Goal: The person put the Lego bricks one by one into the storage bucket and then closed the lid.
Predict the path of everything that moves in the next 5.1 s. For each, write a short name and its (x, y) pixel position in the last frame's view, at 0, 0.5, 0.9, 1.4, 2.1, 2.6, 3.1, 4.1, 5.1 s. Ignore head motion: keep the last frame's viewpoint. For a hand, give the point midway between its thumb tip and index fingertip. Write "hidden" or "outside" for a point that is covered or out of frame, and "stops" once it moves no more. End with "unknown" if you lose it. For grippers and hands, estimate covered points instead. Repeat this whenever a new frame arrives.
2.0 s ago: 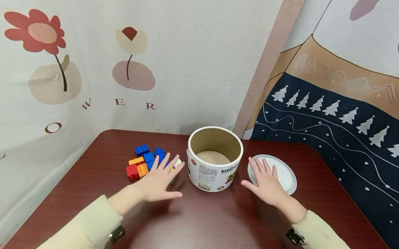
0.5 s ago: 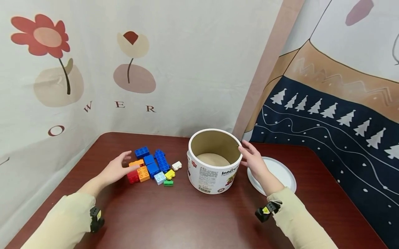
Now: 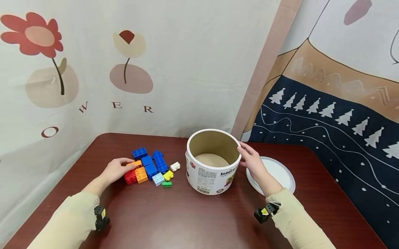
orange rectangular Lego brick: (135, 165) (133, 163) (129, 160) (132, 153) (151, 143) (174, 137) (191, 135) (218, 143) hidden
left hand: (128, 164) (127, 162) (123, 157) (126, 151) (146, 140) (169, 134) (186, 132) (214, 140) (166, 130)

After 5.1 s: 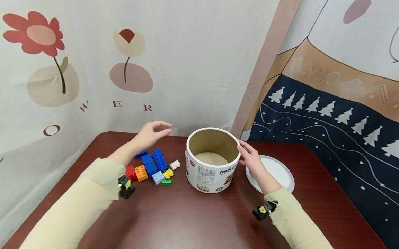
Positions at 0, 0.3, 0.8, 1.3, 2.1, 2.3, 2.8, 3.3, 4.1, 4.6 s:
red Lego brick: (130, 172) (130, 172) (130, 172) (129, 172) (127, 167) (129, 162) (139, 150) (152, 139) (183, 130) (202, 135)
left hand: (166, 129) (142, 142) (127, 162) (128, 170) (125, 165) (128, 160) (137, 148) (150, 137) (181, 128) (200, 134)

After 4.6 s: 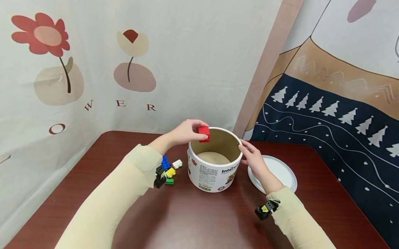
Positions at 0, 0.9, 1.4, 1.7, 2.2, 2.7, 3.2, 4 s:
red Lego brick: (204, 134) (202, 156) stops
blue rectangular Lego brick: (143, 151) (143, 151) (143, 151) (143, 151) (143, 151) (144, 150) (143, 149) (136, 144)
left hand: (202, 133) (200, 128) (158, 132) (141, 138) (136, 141) (136, 147) (136, 150) (129, 144)

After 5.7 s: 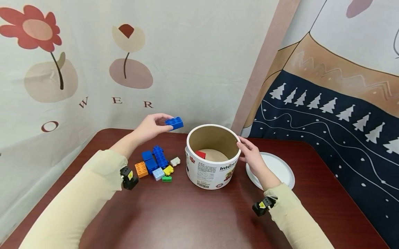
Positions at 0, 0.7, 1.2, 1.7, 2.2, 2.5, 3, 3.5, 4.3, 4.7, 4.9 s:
blue rectangular Lego brick: (175, 123) (206, 129) (215, 133) (218, 156) stops
blue square Lego brick: (147, 156) (147, 156) (147, 156) (147, 156) (147, 156) (147, 156) (147, 156) (147, 154) (144, 150) (146, 143) (149, 140)
left hand: (167, 123) (199, 128) (207, 133) (207, 133) (168, 127) (146, 138) (140, 151) (140, 153) (137, 147) (138, 140) (141, 137)

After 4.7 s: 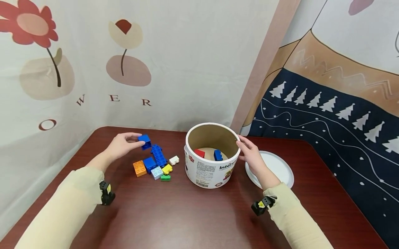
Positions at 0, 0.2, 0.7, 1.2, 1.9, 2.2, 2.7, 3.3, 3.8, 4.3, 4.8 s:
blue square Lego brick: (145, 142) (148, 139) (156, 133) (168, 129) (192, 128) (201, 131) (211, 140) hidden hidden hidden hidden
left hand: (137, 139) (140, 136) (149, 130) (161, 125) (185, 124) (195, 127) (204, 136) (195, 130) (164, 132) (148, 145) (143, 157)

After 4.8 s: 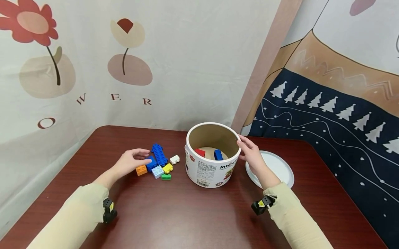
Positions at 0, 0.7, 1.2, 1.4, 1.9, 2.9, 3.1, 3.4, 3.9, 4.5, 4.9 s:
blue square Lego brick: (152, 163) (150, 163) (150, 155) (150, 152) (152, 142) (174, 127) (181, 127) (192, 128) (205, 135) (219, 158) (219, 158)
left hand: (144, 156) (146, 161) (144, 153) (145, 150) (148, 140) (170, 125) (177, 124) (187, 125) (201, 132) (192, 129) (167, 134)

